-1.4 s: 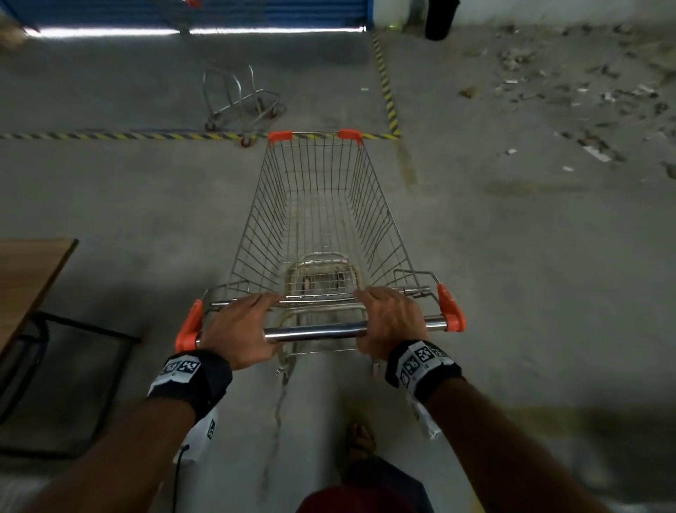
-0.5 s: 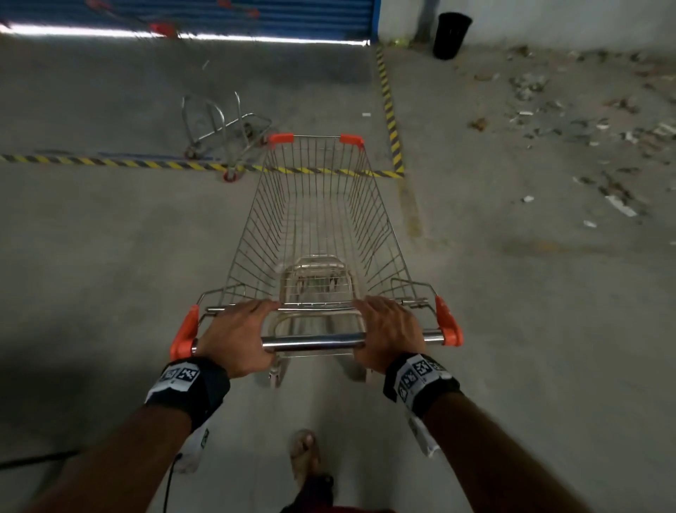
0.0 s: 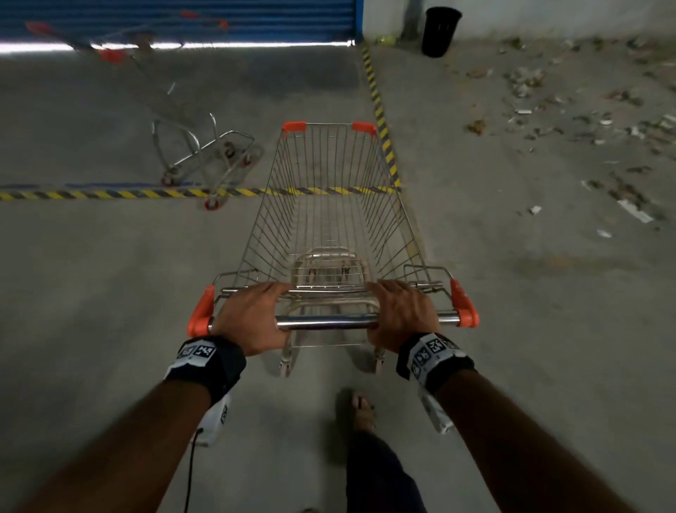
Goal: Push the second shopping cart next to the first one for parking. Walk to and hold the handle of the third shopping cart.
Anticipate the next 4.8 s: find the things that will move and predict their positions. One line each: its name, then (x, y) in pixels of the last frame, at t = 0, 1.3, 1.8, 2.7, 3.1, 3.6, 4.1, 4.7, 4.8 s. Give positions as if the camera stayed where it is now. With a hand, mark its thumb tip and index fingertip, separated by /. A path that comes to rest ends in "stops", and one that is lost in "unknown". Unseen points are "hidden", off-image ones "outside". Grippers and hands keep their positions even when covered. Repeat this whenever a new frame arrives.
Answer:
wire shopping cart with orange corners: (330, 227) (348, 125) (348, 109) (352, 102) (359, 103) stops
wire shopping cart with orange corners: (174, 100) (174, 100) (174, 100) (174, 100) (174, 100) (174, 100) (174, 100) (104, 10) (102, 12)
left hand: (294, 332)/(290, 288) (326, 102)/(321, 87) (325, 76)/(321, 62) (320, 50)/(315, 40) (246, 34)/(243, 23) (152, 29)/(146, 12) (75, 24)/(75, 16) (73, 51)/(76, 24) (74, 52)/(81, 25)
right hand: (370, 323)/(368, 282) (363, 101)/(363, 88) (360, 76)/(361, 64) (326, 50)/(331, 39) (274, 39)/(279, 29) (185, 37)/(189, 26) (118, 32)/(120, 21) (84, 49)/(85, 30) (84, 54)/(88, 36)

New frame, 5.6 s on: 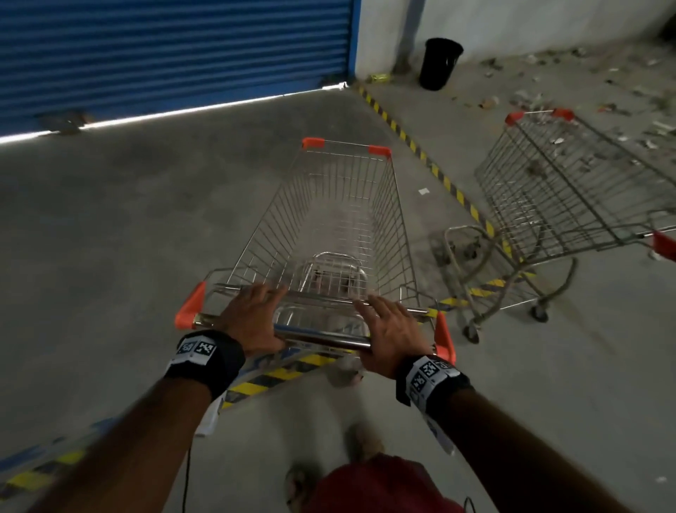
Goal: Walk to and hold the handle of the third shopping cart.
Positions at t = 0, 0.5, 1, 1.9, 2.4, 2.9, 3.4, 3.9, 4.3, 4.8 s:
wire shopping cart with orange corners: (330, 238) (317, 225) (280, 193) (272, 152) (272, 175) (287, 194) stops
left hand: (285, 343)/(284, 286) (317, 305)/(297, 259) (316, 230)/(298, 198) (294, 162)/(277, 134) (313, 196)/(292, 165) (339, 225)/(318, 192) (334, 226)/(314, 192) (331, 225)/(310, 194) (359, 215)/(323, 185) (411, 217)/(402, 178)
right hand: (358, 351)/(356, 294) (379, 296)/(365, 252) (357, 215)/(348, 180) (336, 153)/(323, 126) (356, 183)/(340, 154) (384, 211)/(368, 178) (377, 213)/(363, 177) (376, 210)/(361, 174) (383, 214)/(376, 171) (443, 215)/(445, 172)

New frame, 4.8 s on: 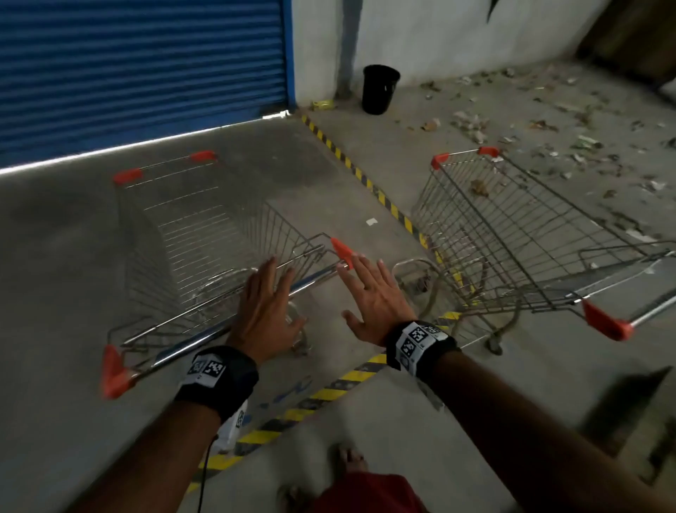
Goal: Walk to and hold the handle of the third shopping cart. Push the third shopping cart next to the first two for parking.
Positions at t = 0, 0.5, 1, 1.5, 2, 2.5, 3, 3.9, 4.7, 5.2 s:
wire shopping cart with orange corners: (512, 238) (512, 238) (512, 238) (512, 238) (512, 238) (518, 244) (518, 236) (513, 242) (462, 238) (407, 215)
left hand: (306, 323)/(291, 273) (382, 317)/(380, 263) (513, 286)/(506, 240) (618, 282)/(606, 242) outside/(658, 268) outside/(632, 281) (653, 321)/(642, 282) (651, 318)/(613, 282) (595, 311)/(557, 278) (504, 270)/(483, 241)
right hand: (346, 314)/(342, 262) (428, 305)/(436, 261) (541, 281)/(559, 244) (654, 292)/(672, 258) outside outside/(666, 266) outside/(655, 272) outside/(664, 267) (634, 279)/(595, 252) (541, 241)/(517, 217)

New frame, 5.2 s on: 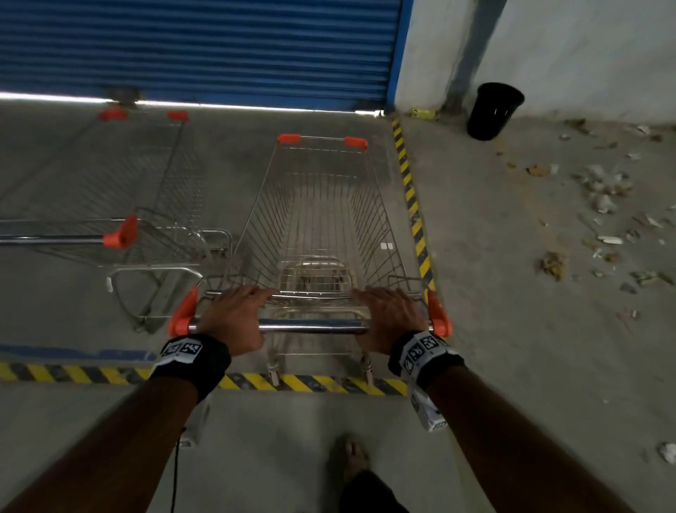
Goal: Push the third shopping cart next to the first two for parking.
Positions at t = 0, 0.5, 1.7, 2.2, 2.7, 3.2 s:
wire shopping cart with orange corners: (316, 238) (306, 167) (302, 168) (308, 189) stops
left hand: (258, 335)/(274, 290) (264, 216)/(275, 188) (271, 218)/(269, 189) (259, 249)/(264, 214) (271, 250)/(273, 214) (273, 252)/(273, 217)
right hand: (351, 331)/(353, 287) (342, 213)/(338, 186) (334, 217)/(332, 187) (333, 255)/(333, 219) (345, 252)/(344, 215) (336, 250)/(342, 217)

